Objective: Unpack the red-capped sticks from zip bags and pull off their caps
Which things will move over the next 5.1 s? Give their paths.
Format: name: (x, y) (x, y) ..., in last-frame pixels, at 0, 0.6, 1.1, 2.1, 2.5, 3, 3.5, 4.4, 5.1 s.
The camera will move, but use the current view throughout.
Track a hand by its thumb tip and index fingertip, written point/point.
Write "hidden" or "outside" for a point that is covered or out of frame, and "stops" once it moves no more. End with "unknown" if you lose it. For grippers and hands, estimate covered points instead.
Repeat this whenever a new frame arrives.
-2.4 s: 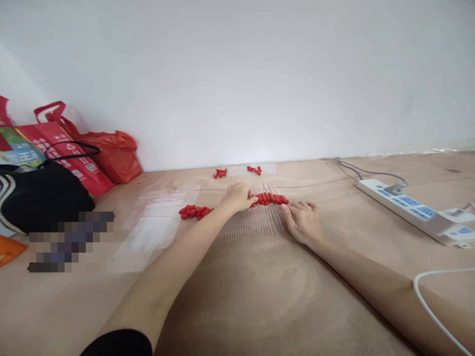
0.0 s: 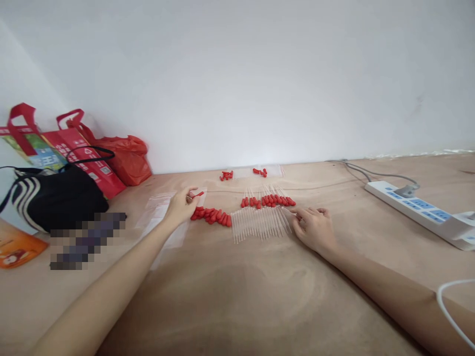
red cap: (243, 204) (243, 204) (245, 212) (250, 234) (251, 239) (238, 235) (210, 197) hidden hidden
clear stick: hidden hidden hidden (260, 234) (261, 238) (267, 230) (277, 210) hidden hidden
red cap: hidden hidden hidden (247, 203) (247, 203) (247, 203) (247, 203) (246, 200) (246, 234)
left hand: (199, 197)/(199, 190) (214, 192)/(206, 202) (245, 200)/(239, 206) (252, 239)/(253, 232) (251, 238)/(250, 241) (240, 235)/(241, 238) (209, 199)/(206, 194) (252, 202)/(243, 206) (241, 234)/(241, 235)
right hand: (296, 216)/(289, 213) (290, 219)/(285, 217) (292, 212)/(290, 216) (264, 236)/(259, 233) (267, 237)/(264, 238) (275, 232)/(271, 232) (284, 216)/(278, 214) (281, 214)/(280, 218) (269, 236)/(266, 217)

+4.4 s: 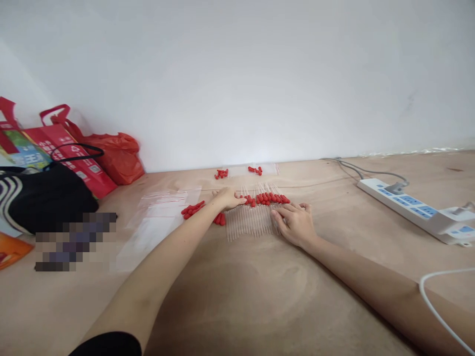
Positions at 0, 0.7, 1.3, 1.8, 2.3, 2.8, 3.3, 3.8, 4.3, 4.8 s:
red cap: (240, 199) (238, 233) (246, 237) (247, 242) (227, 239) (208, 197) hidden hidden hidden hidden
clear stick: hidden (256, 226) (256, 235) (257, 240) (262, 229) (278, 211) hidden hidden hidden hidden
left hand: (247, 201)/(238, 205) (234, 233)/(235, 234) (248, 238)/(252, 234) (243, 240)/(246, 245) (227, 238)/(232, 238) (209, 201)/(207, 195) (236, 201)/(227, 202) (252, 206)/(242, 204) (244, 200)/(239, 202) (230, 234)/(230, 235)
right hand: (275, 212)/(274, 217) (262, 234)/(260, 215) (260, 235)/(256, 233) (262, 239)/(260, 240) (272, 230)/(267, 229) (284, 213)/(279, 214) (274, 220)/(275, 216) (285, 208)/(283, 210) (287, 210)/(286, 210) (267, 232)/(264, 214)

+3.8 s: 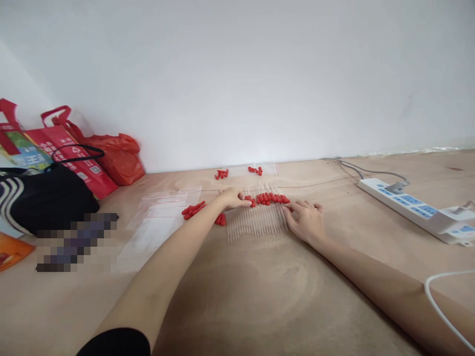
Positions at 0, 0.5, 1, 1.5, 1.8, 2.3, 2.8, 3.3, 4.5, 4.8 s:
red cap: hidden hidden (237, 232) (246, 238) (247, 238) (225, 239) (198, 196) hidden hidden hidden
clear stick: hidden hidden (252, 220) (257, 236) (255, 237) (269, 227) (281, 208) hidden hidden hidden
red cap: hidden hidden hidden hidden hidden hidden hidden hidden (234, 223) (245, 238)
clear stick: hidden hidden hidden hidden hidden hidden hidden hidden (252, 214) (256, 235)
left hand: (252, 206)/(242, 204) (244, 200)/(239, 203) (231, 235)/(230, 235) (239, 242)/(242, 240) (248, 241)/(251, 238) (223, 238)/(229, 239) (198, 200)/(195, 196) (225, 200)/(221, 202) (233, 221)/(229, 225) (243, 238)/(242, 241)
right hand: (285, 208)/(284, 210) (287, 211)/(286, 210) (268, 232)/(264, 214) (259, 236)/(255, 231) (259, 237)/(254, 235) (277, 227)/(273, 226) (288, 213)/(281, 210) (280, 218)/(277, 212) (273, 222)/(271, 206) (259, 237)/(254, 229)

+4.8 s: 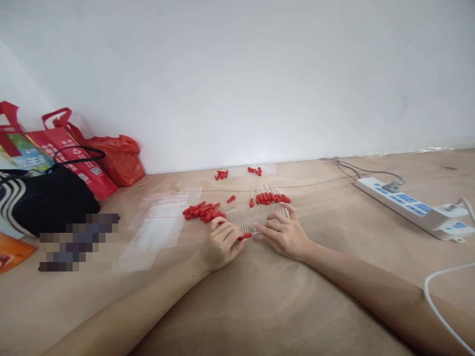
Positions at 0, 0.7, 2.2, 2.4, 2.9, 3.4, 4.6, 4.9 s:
red cap: (246, 236) (220, 234) hidden hidden hidden hidden hidden hidden
clear stick: (256, 233) (268, 224) hidden hidden hidden hidden hidden hidden
red cap: (252, 203) (252, 203) (251, 202) (249, 207) (240, 226) (248, 236) (233, 233) (195, 191)
clear stick: (252, 193) (252, 193) hidden (251, 190) (258, 221) (257, 235) (266, 223) (272, 207)
left hand: (244, 237)/(242, 239) (221, 233)/(225, 233) (255, 202)/(247, 206) (254, 198)/(246, 202) (240, 229)/(237, 231) (251, 242)/(252, 231) (230, 233)/(236, 231) (195, 196)/(197, 191)
right hand: (260, 235)/(254, 227) (277, 225)/(274, 225) (273, 219)/(275, 213) (273, 218)/(274, 212) (269, 228)/(266, 210) (259, 236)/(254, 232) (274, 226)/(269, 223) (280, 214)/(271, 209)

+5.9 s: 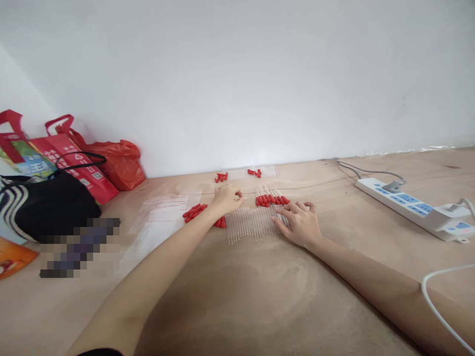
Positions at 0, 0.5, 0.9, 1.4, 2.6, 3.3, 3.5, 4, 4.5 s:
red cap: (258, 202) (256, 199) (240, 222) (248, 235) (219, 212) (186, 203) (182, 201) hidden hidden
clear stick: hidden hidden (253, 211) (257, 234) (275, 205) hidden hidden hidden hidden
left hand: (245, 198)/(241, 200) (259, 199)/(256, 202) (236, 226)/(237, 225) (244, 239)/(247, 234) (216, 215)/(222, 208) (199, 201)/(195, 204) (192, 197)/(192, 203) (256, 201)/(251, 200) (278, 199)/(274, 201)
right hand: (275, 217)/(276, 213) (289, 208)/(286, 208) (275, 222)/(274, 204) (262, 235)/(254, 231) (284, 213)/(277, 207) (266, 227)/(270, 217) (264, 232)/(269, 216) (291, 203)/(289, 207) (292, 201)/(291, 207)

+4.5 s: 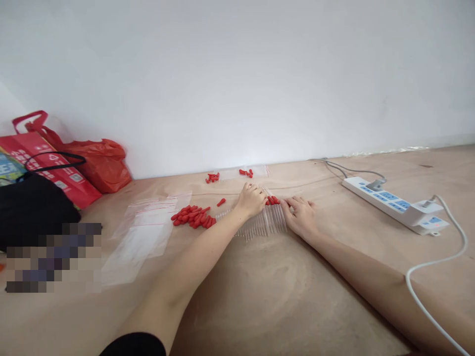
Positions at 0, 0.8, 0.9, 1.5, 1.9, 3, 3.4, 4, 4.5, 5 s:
red cap: (246, 212) (239, 231) (242, 234) (240, 246) (217, 241) (201, 223) (187, 204) hidden hidden hidden
clear stick: hidden (250, 228) (251, 232) (249, 244) (281, 209) (285, 219) (286, 218) hidden hidden hidden
red cap: (221, 202) (221, 202) (221, 202) (221, 202) (221, 202) (221, 202) (221, 202) (219, 198) (206, 197) hidden
left hand: (268, 199)/(265, 202) (231, 237)/(237, 235) (233, 240)/(240, 236) (238, 248)/(241, 250) (214, 242)/(220, 238) (202, 227)/(200, 220) (194, 205)/(191, 206) (226, 204)/(220, 205) (214, 206)/(208, 205) (244, 204)/(237, 202)
right hand: (282, 201)/(281, 207) (254, 236)/(248, 224) (254, 233)/(248, 228) (253, 241)/(251, 241) (285, 208)/(279, 206) (286, 211)/(283, 211) (285, 208)/(285, 210) (289, 205)/(287, 210) stops

